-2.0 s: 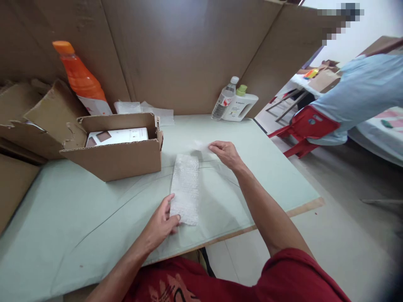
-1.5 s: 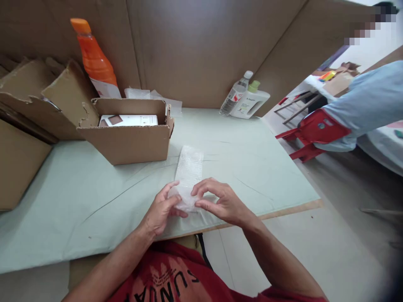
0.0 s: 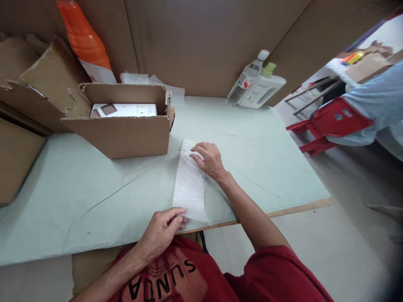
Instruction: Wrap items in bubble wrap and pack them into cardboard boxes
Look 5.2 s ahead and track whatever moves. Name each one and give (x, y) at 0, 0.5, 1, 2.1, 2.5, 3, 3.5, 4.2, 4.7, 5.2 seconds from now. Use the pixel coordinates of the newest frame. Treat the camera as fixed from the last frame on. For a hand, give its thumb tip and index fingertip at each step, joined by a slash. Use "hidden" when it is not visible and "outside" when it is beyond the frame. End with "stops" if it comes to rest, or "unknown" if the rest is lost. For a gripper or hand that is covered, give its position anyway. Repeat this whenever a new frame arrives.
bubble wrap sheet rolled into a pad: (190, 181) (190, 178) (193, 174) (189, 173) (188, 170) (189, 164) (190, 177) (181, 191) (179, 196) (171, 196)
left hand: (183, 217)/(188, 213) (173, 212)/(182, 210) (182, 195)/(187, 197) (168, 207)/(186, 196) (177, 194)/(183, 184) (181, 180)/(184, 170) (177, 189)/(182, 177) (179, 197)/(179, 185) (181, 208)/(177, 184) (165, 212)/(175, 199)
right hand: (188, 155)/(189, 154) (185, 170)/(182, 169) (206, 179)/(198, 176) (192, 208)/(190, 203) (198, 190)/(195, 190) (197, 186)/(189, 181) (199, 191)/(193, 184) (187, 197)/(183, 193) (183, 195)/(185, 188) (181, 199)/(175, 189)

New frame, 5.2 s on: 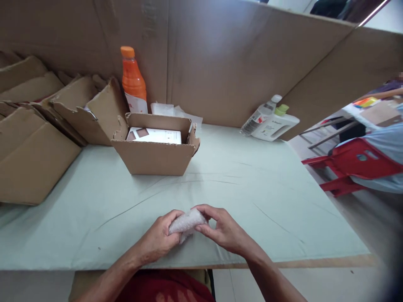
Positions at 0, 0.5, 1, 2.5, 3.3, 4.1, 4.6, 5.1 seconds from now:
bubble wrap sheet rolled into a pad: (187, 222) (172, 199) (193, 133) (182, 137) (234, 180) hidden hidden hidden
cardboard box with white carton: (156, 147) (156, 147) (157, 144) (158, 145) (205, 173) (270, 176) (299, 163) (323, 152)
left hand: (177, 239)/(188, 226) (163, 214)/(176, 192) (132, 147)/(137, 131) (134, 160)/(126, 134) (174, 175)/(173, 162) (205, 193)/(202, 173) (190, 214)/(195, 205) (190, 215)/(199, 207)
right hand: (196, 228)/(191, 215) (185, 205)/(177, 191) (200, 131)/(202, 128) (198, 129)/(195, 128) (223, 212)/(232, 197) (275, 197)/(319, 190) unknown

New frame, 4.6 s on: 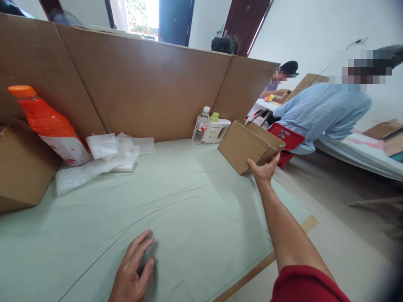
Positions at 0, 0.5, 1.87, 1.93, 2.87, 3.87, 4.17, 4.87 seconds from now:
cardboard box with white carton: (236, 158) (250, 143) (245, 143) stops
cardboard box with purple tissue packs: (22, 166) (22, 166) outside outside (83, 225) (59, 231) (61, 233) (84, 235)
long bubble wrap strip: (82, 175) (82, 175) (82, 175) (82, 175) (82, 175) (168, 188) (157, 189) (162, 195)
left hand: (149, 256)/(155, 240) (150, 258)/(158, 243) outside unknown

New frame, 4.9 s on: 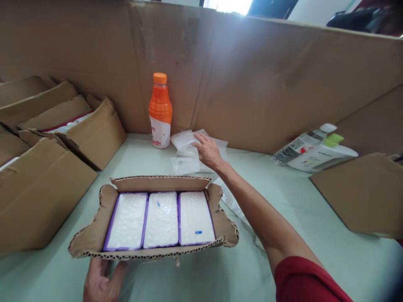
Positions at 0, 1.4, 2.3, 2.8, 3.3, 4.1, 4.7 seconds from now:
cardboard box with purple tissue packs: (157, 220) (155, 223) (187, 186) stops
long bubble wrap strip: (236, 208) (236, 208) (236, 208) (236, 208) (236, 208) (272, 218) (270, 226)
rectangular bubble wrap sheet: (185, 140) (237, 196) (237, 196) (268, 222) outside (174, 265) (178, 272)
left hand: (123, 251)/(112, 238) (124, 248)/(115, 237) (156, 210)/(149, 196) (165, 269)/(164, 246) outside/(184, 248) (136, 260)/(131, 232) (152, 256)/(154, 244)
right hand: (201, 150)/(191, 145) (201, 261)/(205, 214) (225, 217)/(222, 203) (276, 223)/(267, 212) outside (235, 203)/(233, 194) (224, 266)/(215, 257)

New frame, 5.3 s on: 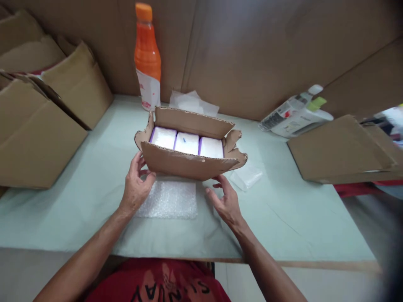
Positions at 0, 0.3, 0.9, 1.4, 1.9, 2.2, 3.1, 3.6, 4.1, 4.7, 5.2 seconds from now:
rectangular bubble wrap sheet: (167, 200) (167, 200) (165, 200) (167, 193) (157, 207) (160, 204) (161, 224) (184, 189) (189, 134) (189, 139) (189, 140)
left hand: (153, 170)/(142, 149) (140, 194)/(140, 181) (134, 192)/(141, 176) (120, 203)/(132, 199) (138, 216)/(150, 204) (133, 229)/(143, 214) (133, 223)/(132, 197) (137, 203)/(149, 186) (158, 130)/(160, 134) (156, 137)/(164, 135) unknown
right hand: (209, 187)/(212, 170) (207, 199)/(202, 189) (200, 198)/(197, 188) (205, 206)/(195, 206) (167, 216)/(160, 203) (194, 224)/(191, 207) (197, 215)/(195, 196) (237, 199)/(221, 189) (228, 139)/(219, 145) (224, 141)/(219, 147) (213, 141)/(201, 144)

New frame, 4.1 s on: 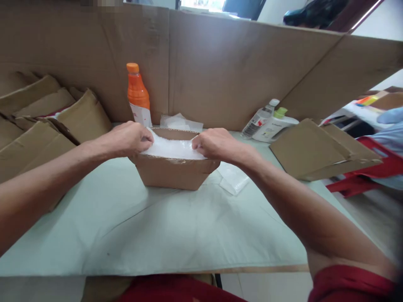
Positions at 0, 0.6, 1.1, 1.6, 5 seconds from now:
cardboard box with white patterned carton: (31, 151) (31, 151) (31, 151) (31, 151) (24, 166)
right hand: (205, 149)/(199, 154) (203, 151)/(201, 156) (194, 151)/(185, 155) (221, 176)/(220, 164) (196, 158)/(197, 151)

